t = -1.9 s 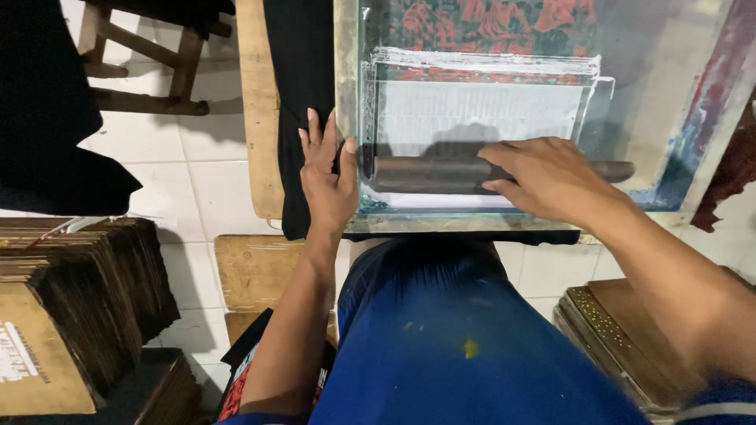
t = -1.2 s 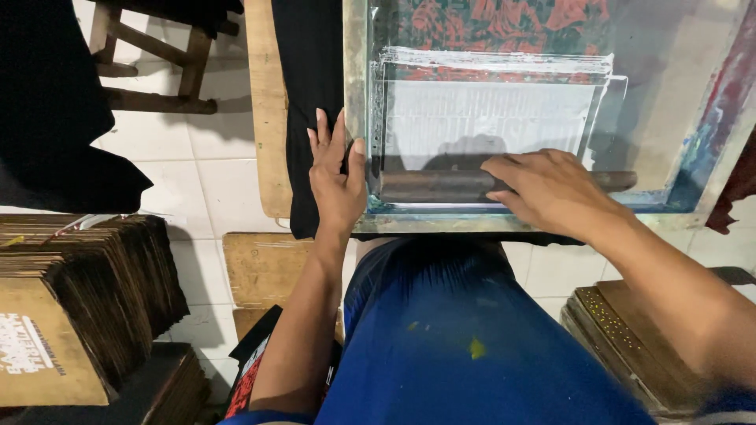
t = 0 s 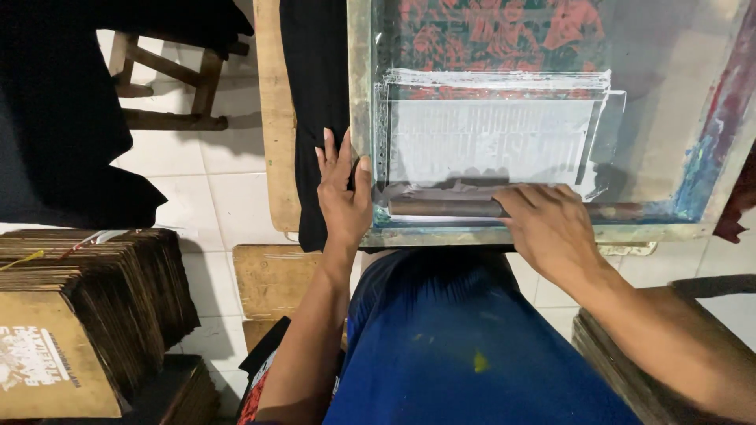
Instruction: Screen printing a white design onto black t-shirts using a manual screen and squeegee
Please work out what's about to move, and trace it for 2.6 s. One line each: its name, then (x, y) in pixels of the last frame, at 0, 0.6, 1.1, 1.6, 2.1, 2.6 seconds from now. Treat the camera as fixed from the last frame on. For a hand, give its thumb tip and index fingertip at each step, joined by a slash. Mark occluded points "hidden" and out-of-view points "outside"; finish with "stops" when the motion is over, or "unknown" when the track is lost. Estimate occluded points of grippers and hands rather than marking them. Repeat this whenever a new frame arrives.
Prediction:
wooden squeegee: (514, 207) (522, 79) (515, 91) (513, 168) (506, 201) (512, 130)
right hand: (503, 217)/(497, 198) (510, 98)/(509, 66) (510, 107)/(500, 91) (510, 179)/(495, 157) (504, 203)/(487, 188) (507, 141)/(494, 126)

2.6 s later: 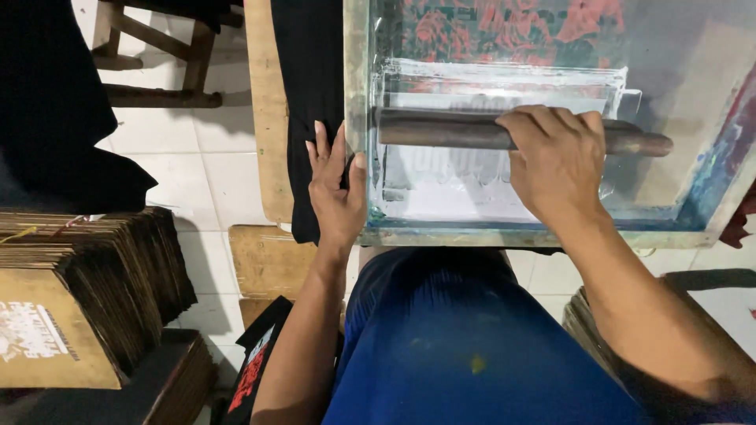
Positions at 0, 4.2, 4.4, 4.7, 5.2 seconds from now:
wooden squeegee: (522, 132) (492, 222) stops
screen printing frame: (549, 106) outside (647, 101) (576, 74) (568, 79)
left hand: (360, 157)/(341, 123) (508, 193)/(511, 147) (396, 155)/(389, 110) (357, 139)/(344, 106) (354, 143)/(333, 111)

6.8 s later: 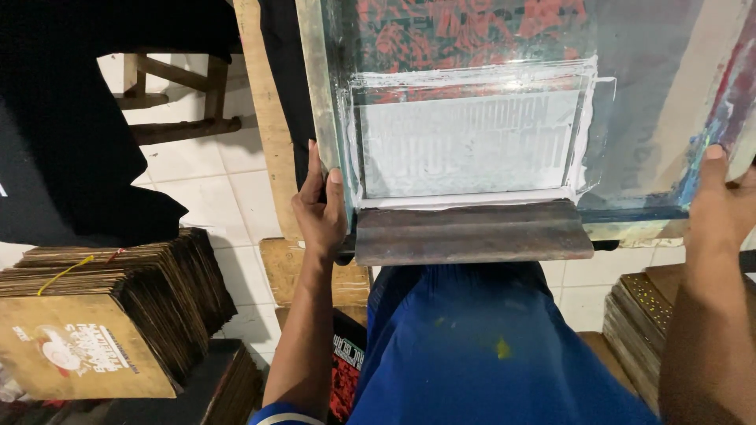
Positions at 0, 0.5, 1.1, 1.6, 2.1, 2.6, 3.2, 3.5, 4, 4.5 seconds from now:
wooden squeegee: (472, 233) (472, 233) (472, 233) (472, 233) (472, 233) (472, 233) (472, 233) (472, 233) (472, 233) (476, 184)
right hand: (715, 150)/(723, 145) (717, 148)/(722, 140) (715, 147)/(706, 147) (712, 145)/(708, 150) (711, 147)/(705, 155) (711, 147)/(697, 199) (720, 153)/(695, 174) (709, 148)/(694, 183) (692, 166)/outside (465, 202)/(464, 177)

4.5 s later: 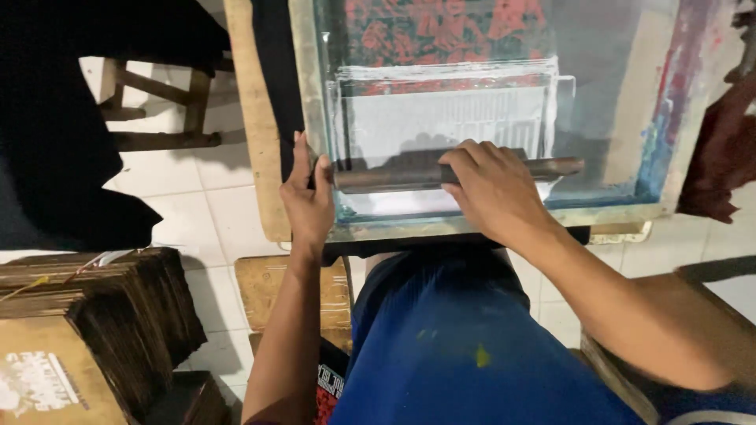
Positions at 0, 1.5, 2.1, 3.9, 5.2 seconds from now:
wooden squeegee: (458, 172) (464, 130) (476, 101) (464, 223) (464, 223)
screen printing frame: (502, 94) (482, 88) (491, 89) (513, 100) outside
left hand: (321, 160)/(301, 132) (315, 155)/(296, 127) (321, 159)/(302, 132) (329, 178)/(305, 149) (729, 269)/(725, 217)
right hand: (449, 189)/(448, 164) (458, 141)/(447, 126) (480, 112)/(453, 91) (692, 157)/(685, 163) unknown

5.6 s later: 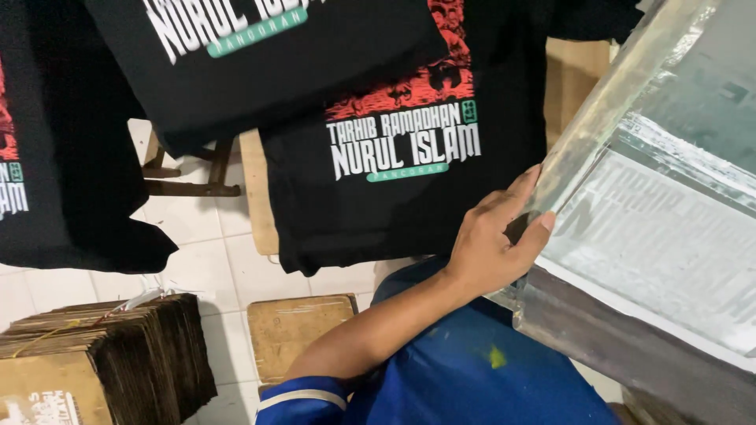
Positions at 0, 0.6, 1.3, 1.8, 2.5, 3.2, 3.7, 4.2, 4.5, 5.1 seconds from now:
screen printing frame: (679, 189) (502, 122) (450, 104) (452, 109) (446, 107) (441, 106) (451, 109) stops
left hand: (550, 218)/(537, 169) (318, 176)/(313, 155) (299, 167)/(292, 152) (300, 170)/(292, 154) (300, 171)/(292, 156) stops

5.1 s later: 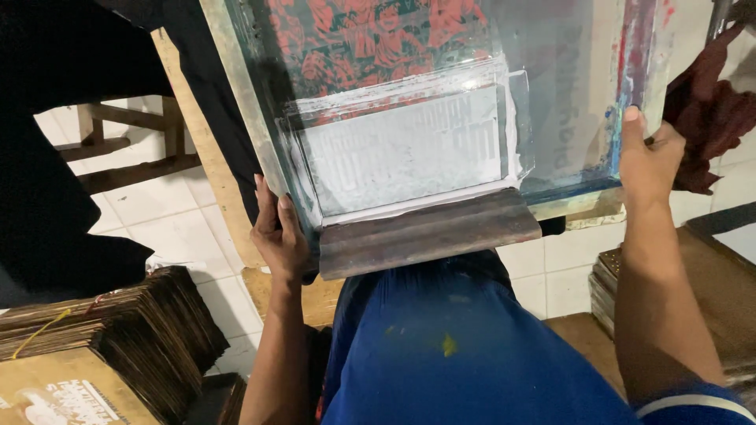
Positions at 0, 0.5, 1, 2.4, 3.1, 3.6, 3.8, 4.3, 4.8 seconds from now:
wooden squeegee: (429, 234) (429, 234) (429, 234) (438, 195) (419, 170) (427, 165) (435, 217) (423, 135) (431, 220)
screen printing frame: (451, 92) (457, 91) (440, 101) (432, 104) (435, 96) (435, 100) (437, 101) (432, 102) (446, 112)
right hand: (634, 112)/(632, 135) (635, 112)/(631, 119) unknown

